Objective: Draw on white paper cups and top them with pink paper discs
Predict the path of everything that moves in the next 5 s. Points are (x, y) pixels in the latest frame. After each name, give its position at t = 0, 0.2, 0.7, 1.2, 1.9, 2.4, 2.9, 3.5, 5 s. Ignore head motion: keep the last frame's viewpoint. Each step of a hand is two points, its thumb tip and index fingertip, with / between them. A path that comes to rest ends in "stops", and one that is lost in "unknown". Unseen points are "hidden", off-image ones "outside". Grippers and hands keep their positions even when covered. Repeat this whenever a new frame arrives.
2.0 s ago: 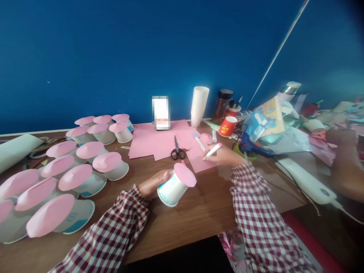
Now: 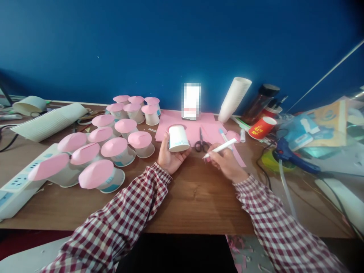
white paper cup with pink disc: (178, 138) (180, 138) (194, 146) stops
white marker with pink end: (221, 147) (221, 146) (229, 152) (225, 154) (223, 154) (222, 156) (221, 161) (221, 165) (223, 156)
left hand: (167, 132)/(182, 132) (170, 132)/(184, 133) (189, 139)/(199, 140) (191, 142)/(199, 144) (191, 141)/(198, 144) (190, 141)/(197, 145) stops
right hand: (208, 151)/(209, 153) (207, 149)/(209, 152) (212, 149)/(211, 150) (206, 154)/(205, 153) (205, 154)/(204, 153) (205, 155)/(205, 153) (205, 156)/(202, 155) (205, 157)/(199, 155) (205, 155)/(203, 153)

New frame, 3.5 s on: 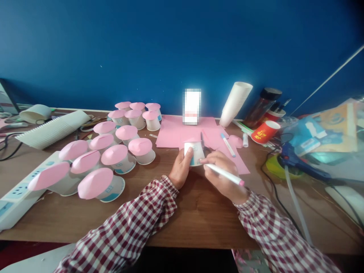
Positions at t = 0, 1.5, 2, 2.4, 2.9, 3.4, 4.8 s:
white marker with pink end: (224, 174) (225, 164) (224, 164) (224, 164) (230, 160) (227, 162) (232, 171)
right hand: (207, 165)/(201, 163) (207, 163)/(205, 160) (206, 163)/(204, 160) (206, 162)/(204, 160) (210, 159)/(210, 157) (208, 161)/(207, 160) (218, 156)/(215, 150)

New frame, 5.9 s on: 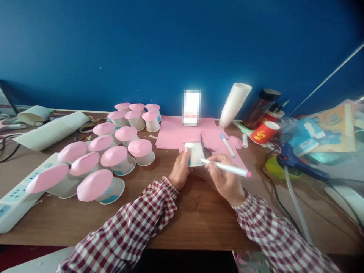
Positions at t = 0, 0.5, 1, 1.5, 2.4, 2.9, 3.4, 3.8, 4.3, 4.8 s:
white marker with pink end: (226, 168) (226, 166) (225, 166) (225, 166) (229, 160) (229, 162) (228, 163) (227, 163) (228, 163) (237, 162)
right hand: (210, 164)/(209, 161) (209, 164)/(208, 161) (209, 164)/(209, 161) (209, 163)/(208, 162) (216, 156)/(212, 160) (214, 159)/(212, 160) (212, 160)/(210, 160) (212, 160)/(210, 160) (213, 161)/(211, 160) (222, 155)/(218, 158)

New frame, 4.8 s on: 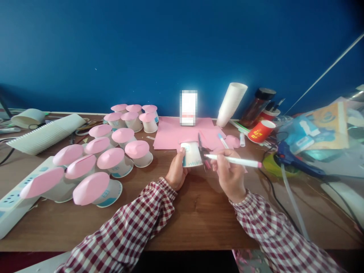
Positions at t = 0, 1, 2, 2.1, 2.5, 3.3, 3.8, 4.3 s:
white paper cup with pink disc: (191, 154) (190, 152) (191, 152) (191, 153) (190, 151) (188, 151) (183, 147) (183, 148)
white marker with pink end: (234, 161) (221, 168) (213, 157) (212, 156) (214, 153) (245, 139) (209, 159) (219, 150)
left hand: (184, 147)/(194, 147) (182, 146)/(193, 145) (184, 146)/(192, 144) (184, 146)/(192, 145) (185, 146)/(192, 144) (182, 145)/(189, 146) (190, 151)/(179, 146) (194, 156)/(157, 137)
right hand: (219, 154)/(215, 158) (210, 161)/(208, 154) (214, 159)/(209, 141) (216, 158)/(209, 140) (217, 156)/(215, 136) (242, 138)/(239, 136) (206, 165)/(206, 161) (212, 154)/(211, 153)

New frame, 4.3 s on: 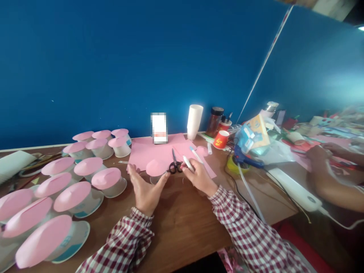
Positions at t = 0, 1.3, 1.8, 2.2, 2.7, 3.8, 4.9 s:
white marker with pink end: (188, 163) (179, 174) (178, 174) (176, 175) (176, 175) (174, 177) (174, 179)
left hand: (167, 173)/(128, 162) (160, 172)/(160, 170) (161, 172)/(161, 170) (160, 172)/(161, 170) (160, 172)/(161, 169) (166, 174)/(165, 173) (168, 175)/(166, 174)
right hand: (182, 167)/(182, 167) (178, 178)/(176, 174) (178, 179)/(175, 174) (178, 179)/(173, 175) (178, 179)/(174, 174) (176, 179)/(172, 175) (173, 183)/(173, 176)

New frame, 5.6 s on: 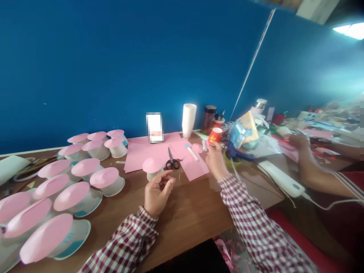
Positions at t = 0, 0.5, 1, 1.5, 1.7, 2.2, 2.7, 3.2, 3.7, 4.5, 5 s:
white marker with green cap: (202, 136) (202, 136) (202, 136) (202, 136) (202, 136) (202, 136) (202, 136) (202, 136) (203, 139) (159, 171) (162, 174)
red paper cup: (215, 136) (215, 136) (213, 137) (213, 136) (215, 132) (210, 134) (208, 132) stops
left hand: (174, 179)/(171, 172) (177, 182)/(175, 176) (180, 184)/(179, 179) (181, 186)/(181, 180) (183, 186)/(181, 180) (183, 186)/(182, 181) (184, 187)/(182, 182) (184, 187)/(183, 182) (184, 187)/(183, 182) (159, 172)/(162, 165) (158, 168)/(165, 166)
right hand: (209, 154)/(205, 144) (196, 156)/(193, 149) (218, 132)/(218, 127) (212, 135)/(220, 126) (216, 131)/(224, 125) (211, 133)/(220, 126) (211, 143)/(212, 143) (212, 140)/(212, 141) (207, 142)/(210, 142) (166, 170)/(167, 182) (167, 173)/(165, 184)

